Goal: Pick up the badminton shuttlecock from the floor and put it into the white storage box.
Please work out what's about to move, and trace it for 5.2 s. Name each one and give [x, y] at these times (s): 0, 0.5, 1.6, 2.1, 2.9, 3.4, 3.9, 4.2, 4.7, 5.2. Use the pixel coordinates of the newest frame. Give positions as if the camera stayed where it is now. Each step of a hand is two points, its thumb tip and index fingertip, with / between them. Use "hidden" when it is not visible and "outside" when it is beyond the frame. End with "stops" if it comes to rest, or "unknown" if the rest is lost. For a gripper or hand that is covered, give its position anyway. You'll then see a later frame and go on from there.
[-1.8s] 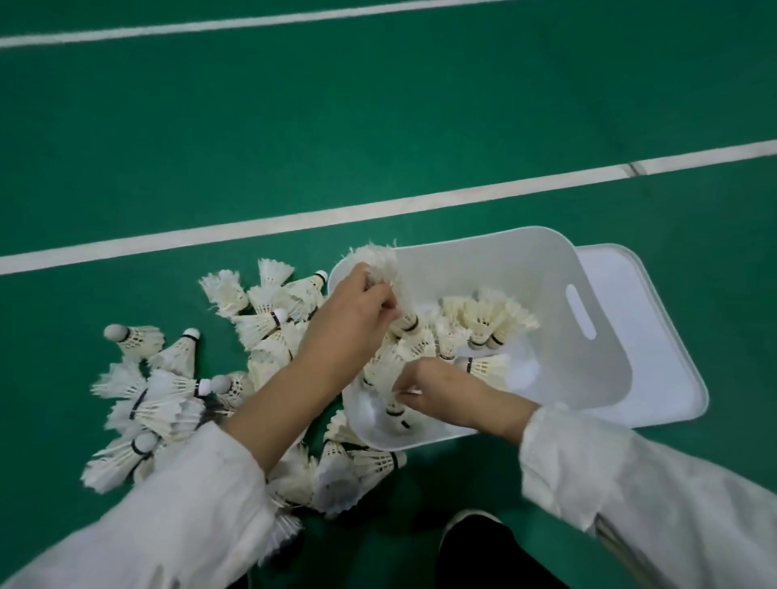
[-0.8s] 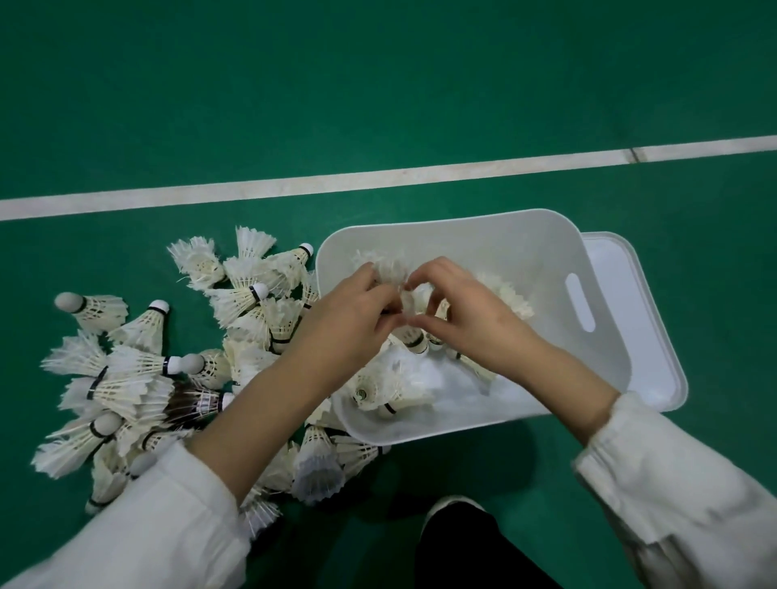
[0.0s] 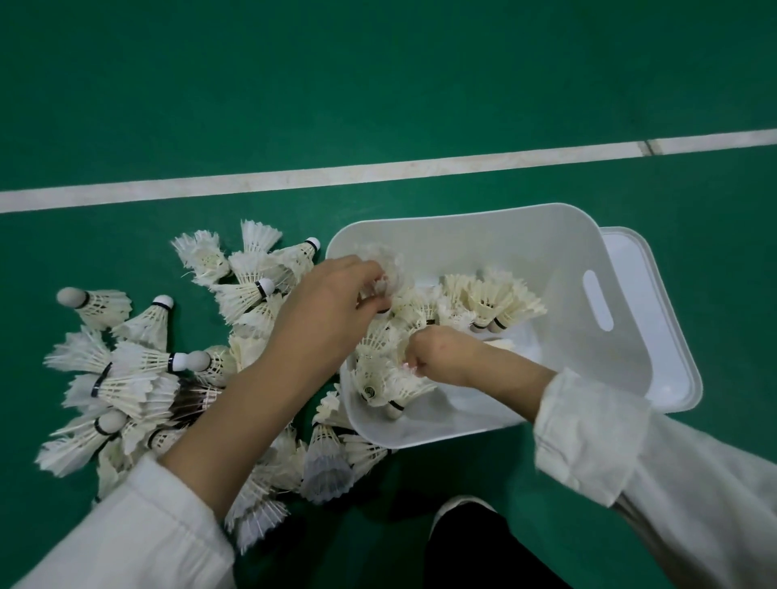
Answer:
white feather shuttlecock: [380, 270] [388, 289] [387, 297] hidden hidden hidden hidden hidden hidden hidden
white feather shuttlecock: hidden hidden [287, 317] [287, 317] [266, 321] [279, 315] [274, 312] [270, 296] [443, 274] [444, 379]
white feather shuttlecock: [240, 298] [240, 298] [240, 298] [240, 298] [227, 296] [236, 290] [226, 281] [186, 272] [258, 210] [425, 280]
white feather shuttlecock: hidden hidden hidden hidden hidden hidden [247, 315] [224, 307] [286, 273] [439, 329]
left hand: [391, 292]/[380, 285] [400, 306]/[391, 297] [248, 354]/[247, 358] [226, 338]/[228, 344] [215, 303]/[218, 314] [228, 343]/[246, 305] [223, 312]/[234, 299] [200, 286]/[197, 293] [263, 231]/[250, 251] [431, 296]/[427, 299]
right hand: [420, 361]/[410, 360] [429, 353]/[419, 338] [456, 351]/[449, 342] [343, 292]/[342, 293] [283, 320]/[277, 327] [291, 313]/[285, 323] [292, 314]/[282, 318] [277, 300]/[287, 318] [449, 284]/[446, 297] [461, 402]/[457, 405]

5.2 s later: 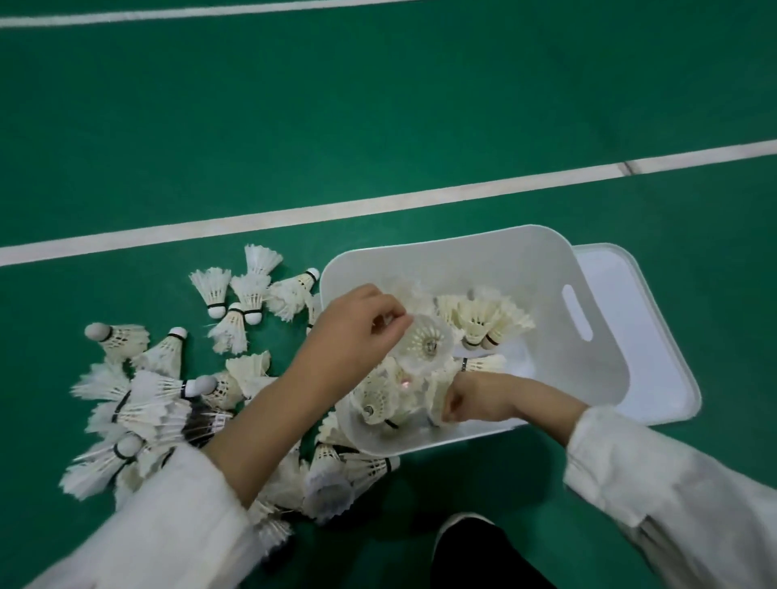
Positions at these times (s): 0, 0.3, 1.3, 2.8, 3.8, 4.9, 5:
white feather shuttlecock: [407, 299] [396, 310] [395, 323] hidden hidden hidden hidden
white feather shuttlecock: [425, 344] [418, 358] [439, 364] [439, 364] hidden hidden hidden
white feather shuttlecock: hidden hidden [459, 331] [422, 295] [445, 293] stops
white feather shuttlecock: [270, 391] [270, 391] [270, 391] [270, 391] [270, 391] [272, 361] [273, 359]
left hand: [411, 312]/[409, 316] [406, 328]/[403, 331] [414, 362]/[405, 337] [229, 365]/[234, 366] [218, 397]/[223, 395] [237, 373]/[233, 369] [228, 372]/[219, 374]
right hand: [454, 415]/[452, 419] [451, 387]/[432, 387] [466, 345]/[462, 342] [446, 296]/[431, 290] [281, 339]/[287, 336] [284, 366]/[281, 367] [283, 367]/[281, 369]

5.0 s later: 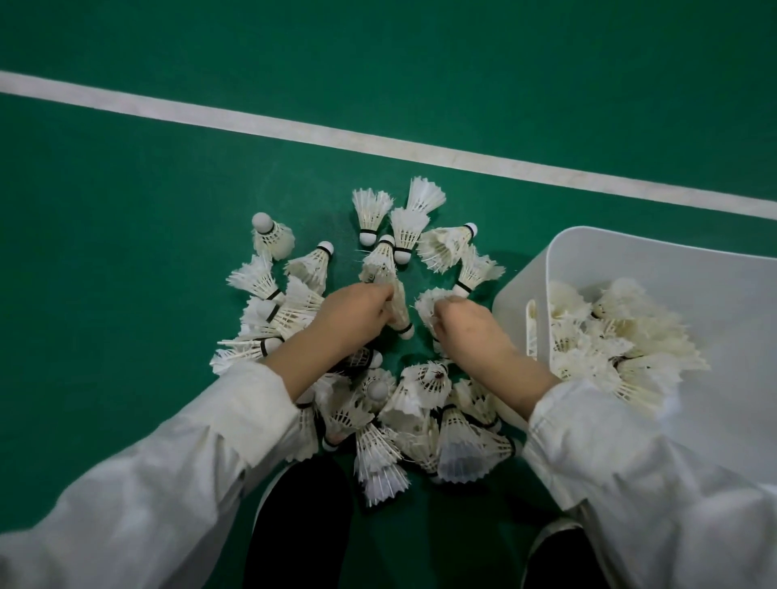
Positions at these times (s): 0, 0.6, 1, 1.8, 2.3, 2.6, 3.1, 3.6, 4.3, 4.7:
cream feather shuttlecock: [395, 304] [295, 221] [315, 206] [684, 191] [633, 237] [633, 251] [631, 270] [620, 289] [604, 291] [604, 291]
white feather shuttlecock: [311, 266] [311, 266] [322, 265] [635, 269] [615, 305] [620, 315] [674, 337] [647, 351] [617, 339] [605, 336]
white feather shuttlecock: [433, 310] [433, 303] [453, 288] [646, 320] [534, 337] stops
left hand: [388, 308]/[380, 307] [278, 276]/[303, 254] [297, 244]/[305, 240] [683, 232]/[649, 227] [642, 270]/[622, 266] [640, 282]/[624, 280] [631, 263]/[639, 237] [614, 298]/[613, 303] [621, 308]/[600, 307] [502, 308]/[487, 310]
right hand: [446, 322]/[441, 324] [444, 318]/[442, 330] [457, 300]/[462, 319] [664, 353]/[654, 344] [557, 356]/[542, 347] [645, 345]/[659, 310] [683, 360]/[699, 322] [660, 371]/[670, 332] [627, 357]/[640, 317] [608, 358]/[624, 314]

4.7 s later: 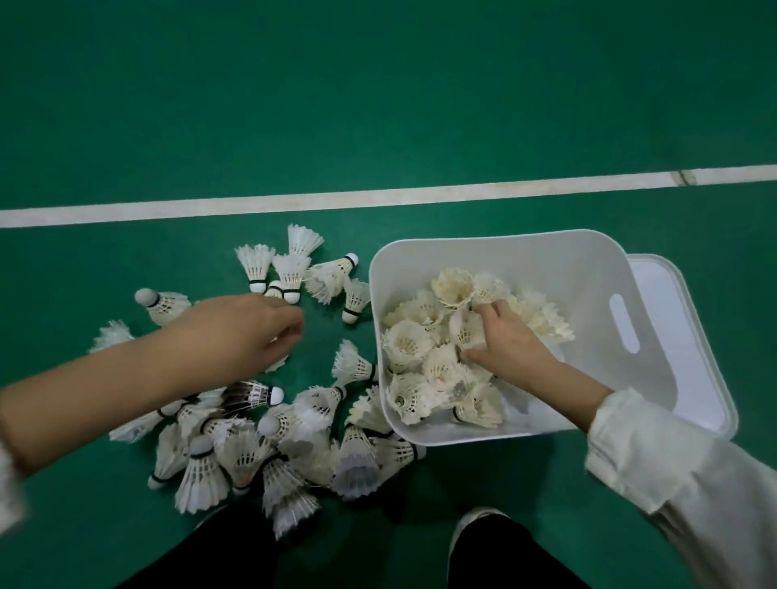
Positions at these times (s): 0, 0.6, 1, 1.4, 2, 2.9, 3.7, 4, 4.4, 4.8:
white feather shuttlecock: [467, 328] [479, 345] [479, 345] [479, 345] [479, 345] [479, 345] hidden hidden hidden hidden
black feather shuttlecock: [250, 396] [250, 396] [250, 396] [250, 396] [250, 396] [258, 386] [377, 256] [469, 282] [465, 289] [444, 296]
white feather shuttlecock: [216, 387] [216, 387] [216, 387] [219, 383] [212, 380] [217, 353] [333, 206] [439, 238] [433, 255] [420, 274]
white feather shuttlecock: [318, 404] [307, 396] [300, 391] [293, 385] [279, 368] [283, 369] [458, 302] [449, 368] [408, 389] [415, 401]
left hand: [306, 329]/[303, 332] [192, 386]/[193, 391] [187, 405]/[191, 402] [217, 387]/[209, 395] [214, 390]/[202, 395] [237, 387]/[232, 379] [357, 260]/[344, 256] [456, 283]/[445, 280] [452, 295]/[446, 289] [439, 301]/[431, 296]
right hand: [463, 348]/[473, 305] [277, 382]/[278, 377] [303, 399]/[287, 397] [315, 423]/[320, 403] [297, 373]/[288, 383] [298, 379]/[294, 389] [463, 305]/[465, 307] [458, 380]/[451, 374] [425, 407]/[437, 426] [466, 331]/[464, 326]

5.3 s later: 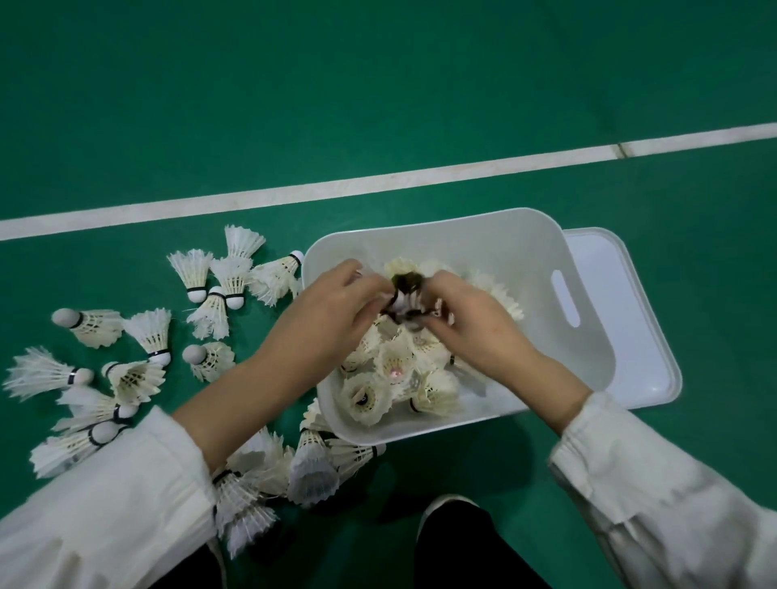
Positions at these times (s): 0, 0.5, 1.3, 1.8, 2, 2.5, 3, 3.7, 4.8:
black feather shuttlecock: [407, 298] [429, 296] [436, 296] stops
white feather shuttlecock: [368, 273] [383, 291] [379, 317] [336, 292] [341, 292] [349, 293] stops
white shuttlecock with orange dot: [253, 439] [253, 439] [253, 439] [253, 439] [253, 439] [253, 439] [250, 440] [248, 397] [242, 376]
cream feather shuttlecock: hidden hidden hidden [176, 476] [176, 476] [176, 476] [176, 467] [79, 396] [81, 332]
cream feather shuttlecock: [134, 380] [134, 380] [134, 380] [134, 380] [134, 380] [134, 380] [134, 380] hidden [121, 367]
left hand: [385, 296]/[393, 284] [380, 318]/[380, 313] [369, 332]/[373, 314] [189, 355]/[189, 358] [181, 376]/[180, 379] [172, 425]/[175, 421] [185, 512]/[173, 496] [77, 441]/[101, 405] [83, 389]/[88, 377]
right hand: [414, 314]/[427, 308] [431, 311]/[423, 305] [390, 337]/[401, 333] [354, 287]/[358, 298] [350, 294]/[356, 306] [254, 351]/[256, 339] [243, 438]/[244, 423] [255, 392]/[244, 392] [228, 387]/[239, 383]

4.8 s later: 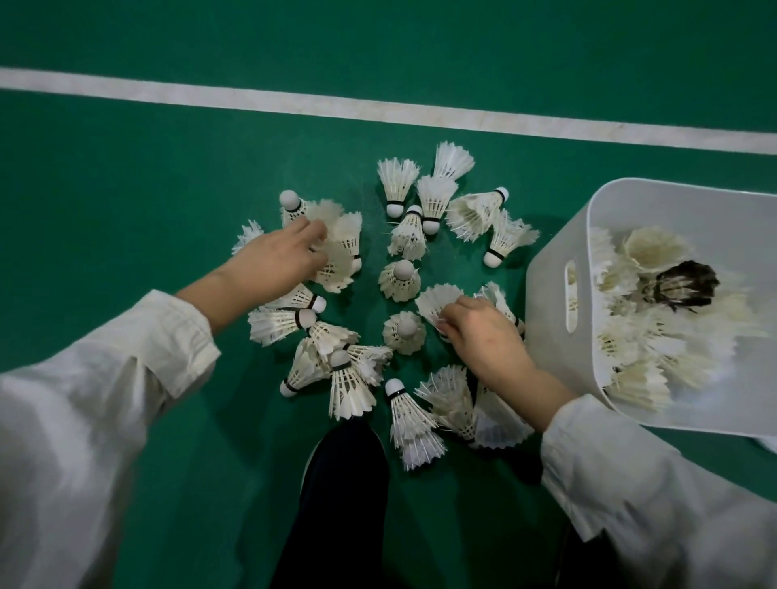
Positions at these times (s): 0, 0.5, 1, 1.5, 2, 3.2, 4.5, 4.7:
white shuttlecock with orange dot: [439, 306] [607, 192] [751, 343] [687, 377] outside outside hidden hidden
cream feather shuttlecock: [323, 221] [530, 66] [750, 224] [713, 285] outside outside hidden hidden
cream feather shuttlecock: [334, 265] [513, 177] [712, 282] [695, 329] [776, 339] [771, 277] stops
left hand: [306, 276]/[312, 266] [513, 186]/[498, 163] [744, 300]/[718, 285] [711, 351]/[695, 341] outside outside [385, 320]/[375, 319] [360, 343]/[358, 336]
right hand: [440, 315]/[441, 312] [639, 209]/[622, 208] outside/[772, 362] [724, 413]/[697, 393] outside outside [459, 328]/[455, 319] [424, 336]/[420, 323]

